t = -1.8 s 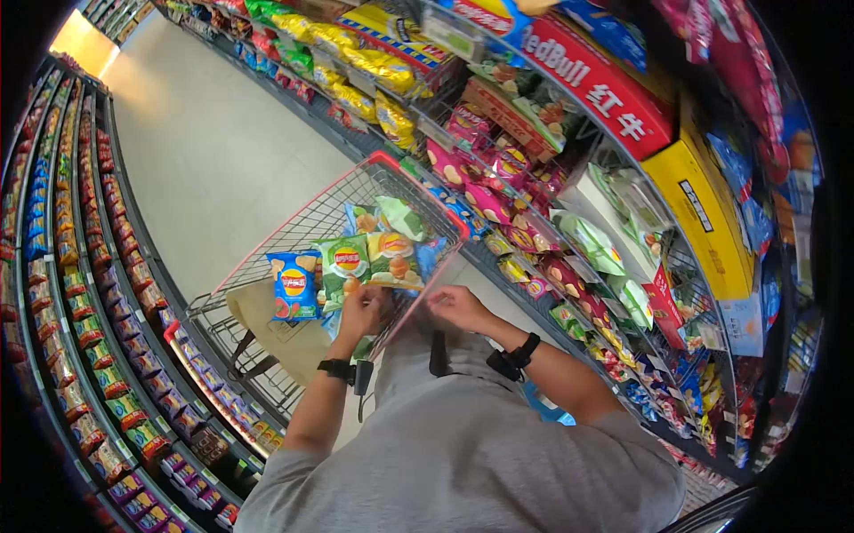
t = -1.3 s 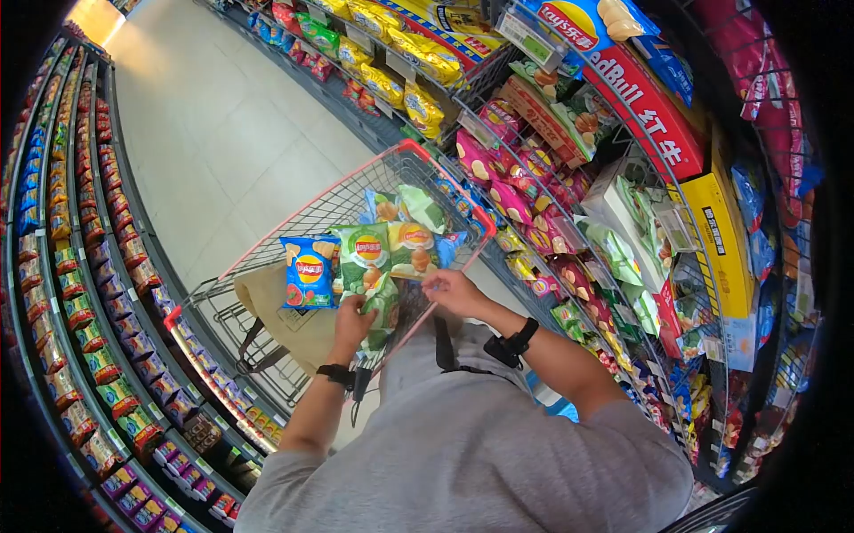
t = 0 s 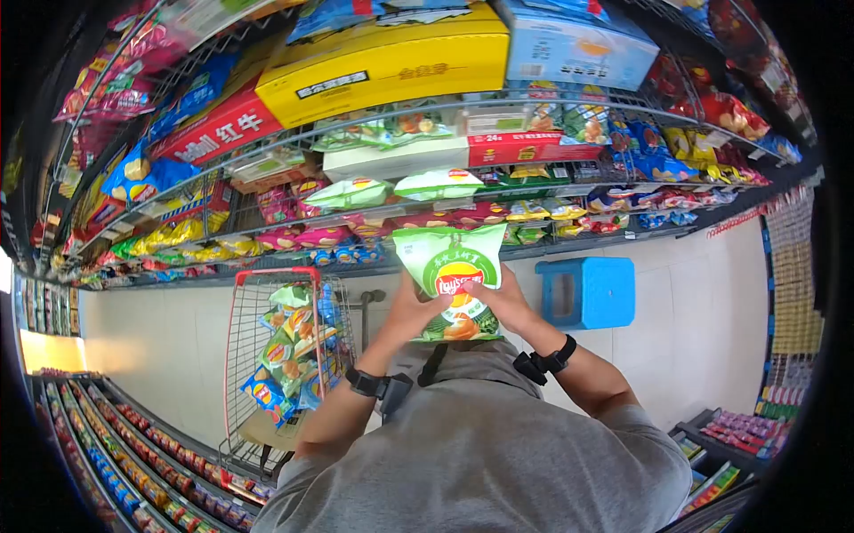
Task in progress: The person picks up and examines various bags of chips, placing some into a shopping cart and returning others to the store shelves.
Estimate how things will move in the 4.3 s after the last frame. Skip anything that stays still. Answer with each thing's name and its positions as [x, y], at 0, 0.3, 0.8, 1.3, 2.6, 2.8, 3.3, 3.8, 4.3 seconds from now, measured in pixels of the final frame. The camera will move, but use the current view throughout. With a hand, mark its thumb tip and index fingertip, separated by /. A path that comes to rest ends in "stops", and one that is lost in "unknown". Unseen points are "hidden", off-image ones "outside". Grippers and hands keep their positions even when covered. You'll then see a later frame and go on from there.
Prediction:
light green Lay's chip bag: [454, 280] [461, 281] [450, 268] [459, 285] [455, 278] [433, 244] [431, 240] [452, 276] [416, 302]
left hand: [449, 293]/[426, 254] [469, 300]/[449, 261] [409, 527]/[468, 483] unknown
right hand: [466, 284]/[466, 264] [476, 285]/[479, 260] [455, 286]/[454, 264] [465, 293]/[463, 271] [464, 305]/[463, 279] [464, 306]/[460, 281] [468, 301]/[465, 276] [469, 286]/[467, 256] [419, 302]/[413, 278]

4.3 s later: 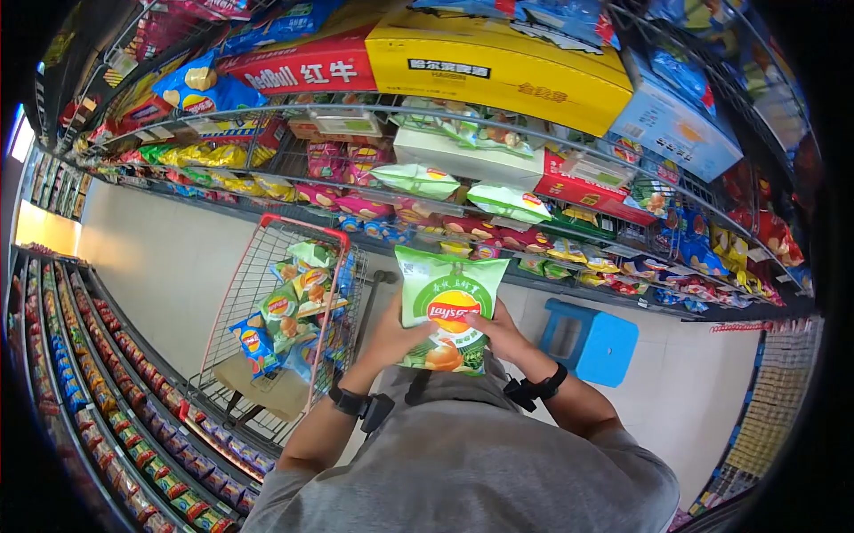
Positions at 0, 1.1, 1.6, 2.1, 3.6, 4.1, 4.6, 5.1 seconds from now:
light green Lay's chip bag: [448, 308] [341, 257] [345, 254] [350, 240] [332, 228] [402, 176] [424, 159] [408, 156]
left hand: [436, 326]/[422, 284] [328, 278]/[324, 241] [333, 261]/[329, 231] [325, 232]/[335, 220] [310, 238]/[313, 208] [374, 182]/[377, 141] [393, 162]/[391, 138] [342, 190]/[346, 183]
right hand: [466, 315]/[463, 288] [341, 234]/[350, 220] [362, 219]/[364, 207] [352, 220]/[356, 222] [338, 233]/[347, 190] [431, 200]/[419, 159] [450, 164]/[456, 141] [463, 165]/[469, 158]

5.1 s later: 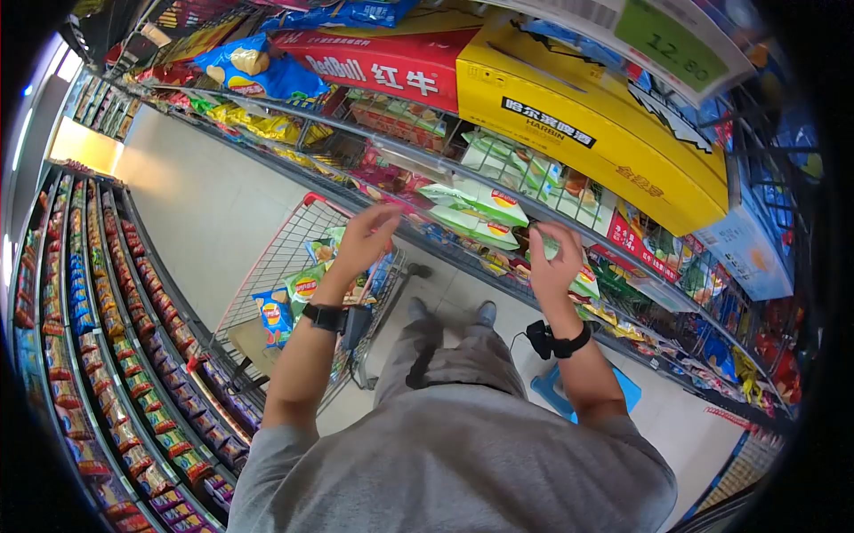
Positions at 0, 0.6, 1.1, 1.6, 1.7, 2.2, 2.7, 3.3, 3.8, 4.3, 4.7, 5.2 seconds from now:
blue Lay's chip bag: [274, 316] [274, 316] [275, 316] [283, 313] [283, 313] [281, 312] [238, 311] [418, 346] [528, 385] [453, 378] [397, 345] [357, 292]
left hand: [397, 223]/[402, 212] [299, 329]/[300, 328] [280, 335]/[279, 340] [286, 336]/[291, 336] [288, 337]/[292, 337] [286, 336]/[291, 338] [246, 320]/[246, 320] [397, 378]/[404, 361] [454, 361]/[460, 336] [444, 360]/[437, 325] [396, 331]/[392, 302] [350, 268]/[345, 243]
right hand: [532, 233]/[541, 227] [350, 302]/[352, 299] [291, 316]/[293, 313] [306, 308]/[308, 305] [307, 309]/[308, 305] [316, 317]/[318, 315] [299, 323]/[302, 321] [474, 349]/[440, 328] [535, 394]/[559, 350] [464, 391]/[488, 343] [416, 349]/[434, 311] [389, 285]/[408, 266]

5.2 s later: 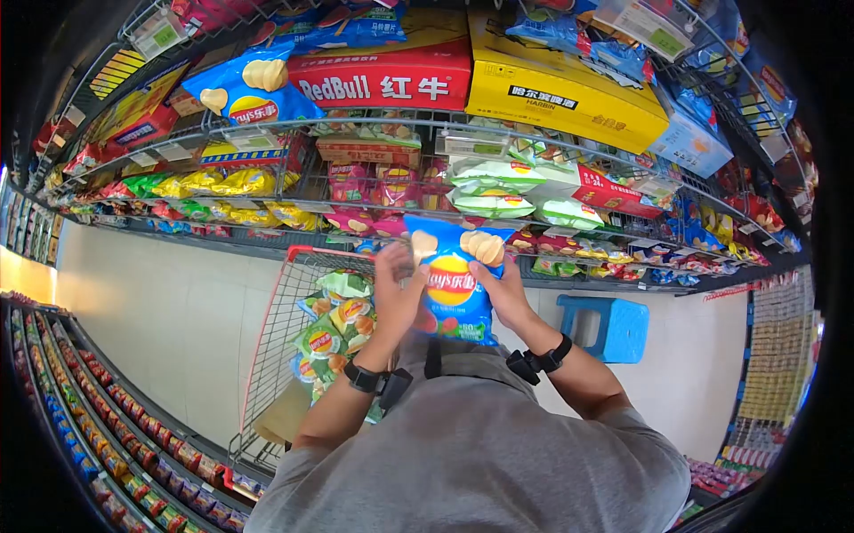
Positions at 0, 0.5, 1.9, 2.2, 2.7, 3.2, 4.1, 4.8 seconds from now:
blue Lay's chip bag: [454, 280] [385, 266] [427, 280] [423, 250] [372, 226] [362, 52] [361, 86] [361, 86]
left hand: [425, 268]/[406, 249] [377, 275]/[361, 258] [410, 279]/[403, 265] [404, 280]/[378, 248] [358, 243]/[332, 205] [329, 88]/[298, 48] [276, 189]/[279, 177] [326, 353]/[310, 359]
right hand: [473, 264]/[474, 246] [419, 297]/[411, 256] [440, 276]/[432, 275] [426, 277]/[439, 235] [423, 233]/[424, 181] [393, 83]/[403, 42] [417, 213]/[413, 209] [379, 314]/[376, 312]

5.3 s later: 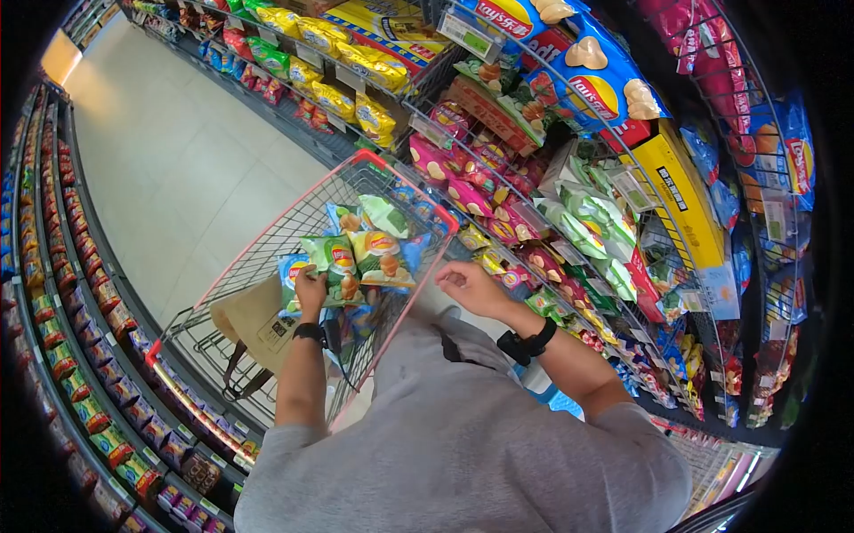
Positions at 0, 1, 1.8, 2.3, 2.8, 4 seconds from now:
light green Lay's chip bag: [334, 268] [599, 317] [631, 318] [626, 287] [611, 327] [574, 307]
left hand: [325, 276]/[313, 266] [579, 307]/[568, 281] [618, 298]/[612, 275] [607, 315]/[606, 275] [587, 323]/[585, 297] [575, 311]/[561, 288]
right hand: [442, 285]/[438, 281] [595, 329]/[593, 302] [625, 327]/[622, 301] [617, 312]/[614, 280] [630, 323]/[629, 298] [592, 308]/[573, 300]

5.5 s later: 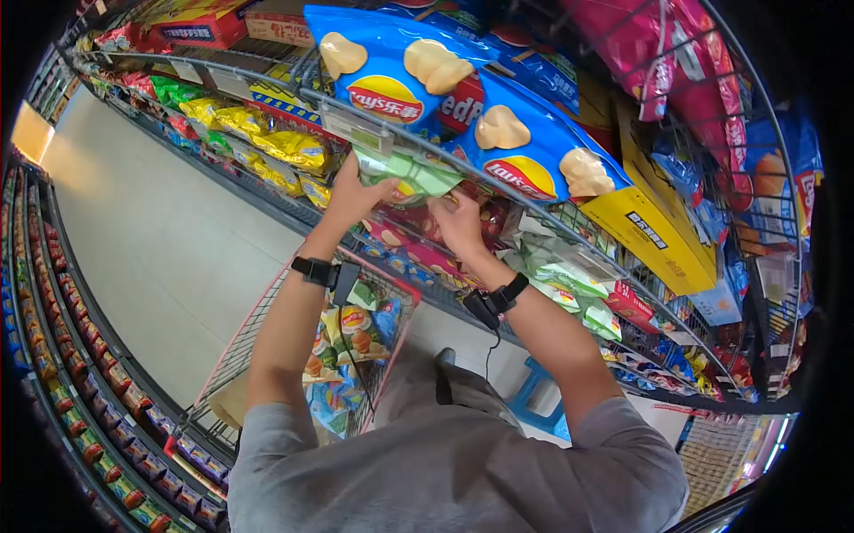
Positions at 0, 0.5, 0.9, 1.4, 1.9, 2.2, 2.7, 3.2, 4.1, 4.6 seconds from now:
yellow and green Lay's chip bag: [358, 333] [358, 333] [358, 333] [352, 334] [348, 334] [363, 321] [625, 393] [622, 391] [593, 403] [603, 403]
left hand: [395, 185]/[378, 149] [382, 156]/[377, 139] [338, 230]/[340, 218] [352, 348]/[337, 346] [346, 340]/[335, 331] [348, 327]/[340, 308] [592, 434]/[604, 422] [615, 416]/[628, 370] [593, 403]/[589, 381] [608, 398]/[603, 377]
right hand: [430, 203]/[433, 192] [421, 185]/[434, 161] [390, 277]/[382, 275] outside outside [682, 483]/[687, 491] [648, 405]/[614, 382] [634, 401]/[632, 380] [613, 400]/[605, 382] [623, 404]/[612, 387]

